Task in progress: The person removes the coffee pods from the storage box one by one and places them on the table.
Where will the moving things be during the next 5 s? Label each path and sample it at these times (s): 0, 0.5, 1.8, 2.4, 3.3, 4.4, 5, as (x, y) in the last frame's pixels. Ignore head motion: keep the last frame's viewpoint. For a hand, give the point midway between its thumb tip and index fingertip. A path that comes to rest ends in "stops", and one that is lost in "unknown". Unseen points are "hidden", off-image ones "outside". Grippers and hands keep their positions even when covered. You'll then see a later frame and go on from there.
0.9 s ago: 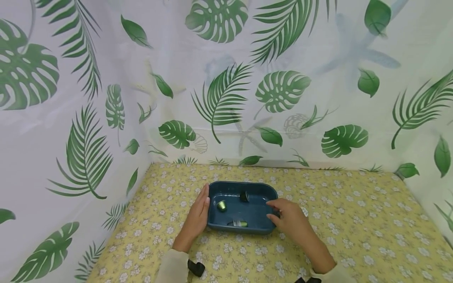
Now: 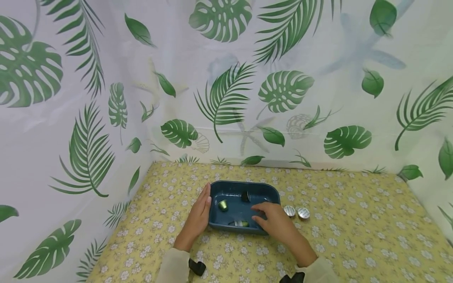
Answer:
green coffee pod with foil lid: (243, 224) (243, 224) (243, 224) (243, 224) (241, 222) (243, 215) (248, 213)
right hand: (256, 208) (252, 211) (248, 216) (246, 215) (245, 216) (247, 209) (251, 206)

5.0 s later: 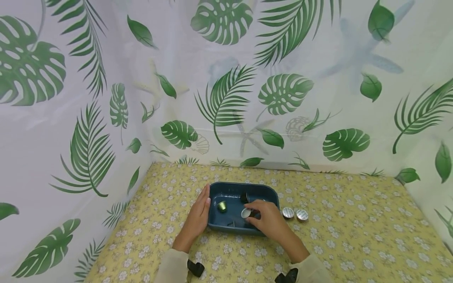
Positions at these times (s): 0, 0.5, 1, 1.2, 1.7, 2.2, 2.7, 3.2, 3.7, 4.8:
green coffee pod with foil lid: (247, 214) (250, 216) (255, 218) (258, 219) (265, 221) (271, 224) (278, 223) (286, 227) stops
right hand: (250, 207) (252, 209) (257, 211) (260, 212) (266, 215) (271, 217) (278, 218) (285, 220) stops

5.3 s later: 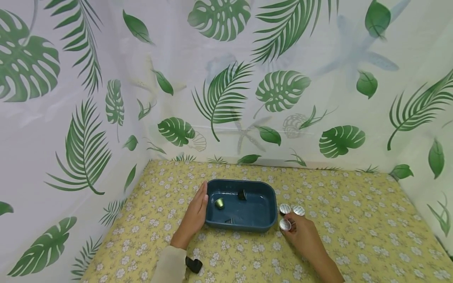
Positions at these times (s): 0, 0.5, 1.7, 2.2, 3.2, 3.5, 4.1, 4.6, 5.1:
right hand: (285, 218) (284, 218) (288, 218) (292, 214) (264, 207) (258, 207) (248, 207) (242, 208) (239, 215)

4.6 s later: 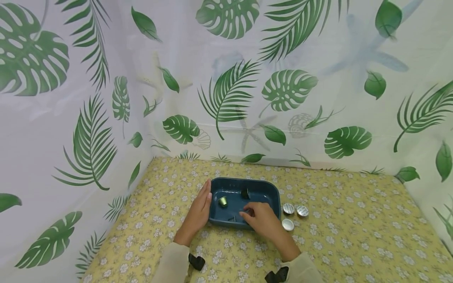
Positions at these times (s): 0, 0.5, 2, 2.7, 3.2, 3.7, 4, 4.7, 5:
right hand: (246, 207) (243, 214) (235, 212) (231, 210) stops

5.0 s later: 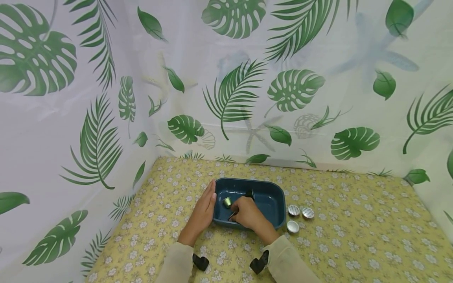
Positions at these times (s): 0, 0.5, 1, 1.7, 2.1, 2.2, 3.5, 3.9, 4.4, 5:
dark coffee pod with foil lid: (233, 216) (233, 215) (235, 214) (236, 210) (240, 208) (241, 208) (253, 210) (255, 212) (260, 215) (269, 216)
right hand: (236, 211) (236, 210) (237, 207) (240, 204) (243, 202) (244, 201) (255, 203) (258, 206) (261, 208) (270, 209)

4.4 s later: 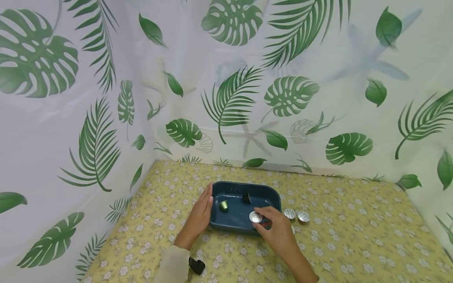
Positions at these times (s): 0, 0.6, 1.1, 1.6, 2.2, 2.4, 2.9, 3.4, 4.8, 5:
dark coffee pod with foil lid: (256, 218) (265, 219) (270, 222) (279, 223) (289, 226) (293, 226) (299, 227) (303, 231) stops
right hand: (258, 211) (267, 212) (271, 214) (279, 216) (288, 218) (292, 218) (298, 219) (302, 223) stops

